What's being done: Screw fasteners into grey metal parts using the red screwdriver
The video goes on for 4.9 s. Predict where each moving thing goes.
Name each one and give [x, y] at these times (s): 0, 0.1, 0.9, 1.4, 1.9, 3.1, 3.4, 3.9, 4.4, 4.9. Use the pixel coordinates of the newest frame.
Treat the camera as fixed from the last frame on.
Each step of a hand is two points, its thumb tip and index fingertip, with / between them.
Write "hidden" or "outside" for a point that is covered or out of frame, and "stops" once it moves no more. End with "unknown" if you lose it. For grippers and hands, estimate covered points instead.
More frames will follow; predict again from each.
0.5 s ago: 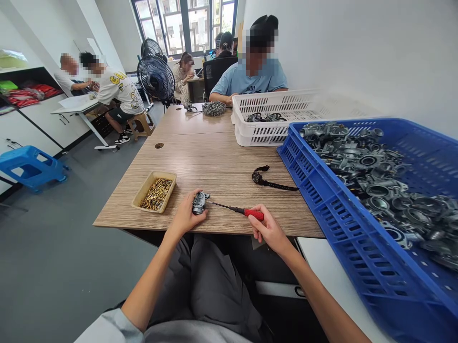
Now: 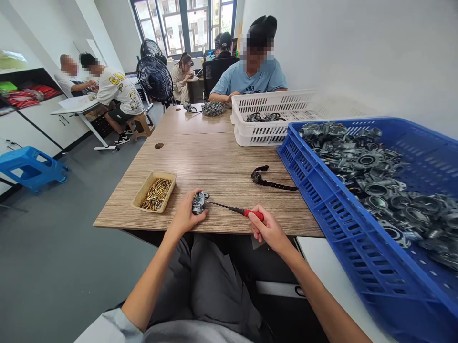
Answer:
right hand: [248, 212]/[252, 220] [248, 212]/[251, 219] [246, 214]/[249, 216] [246, 213]/[248, 216] [246, 213]/[249, 215] [246, 214]/[248, 213] [246, 214]/[248, 212] [247, 212]/[250, 215] [246, 213]/[248, 213] [249, 211]/[248, 209]

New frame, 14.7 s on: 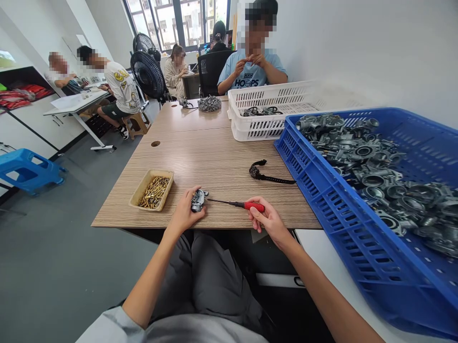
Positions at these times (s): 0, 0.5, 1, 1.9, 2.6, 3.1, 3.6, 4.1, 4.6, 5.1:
right hand: [248, 206]/[247, 204] [248, 206]/[247, 204] [247, 207]/[246, 205] [247, 206]/[249, 211] [246, 207]/[250, 207] [248, 204]/[253, 213] [248, 203]/[253, 214] [246, 208]/[251, 208] [246, 203]/[253, 213] [246, 204]/[249, 211]

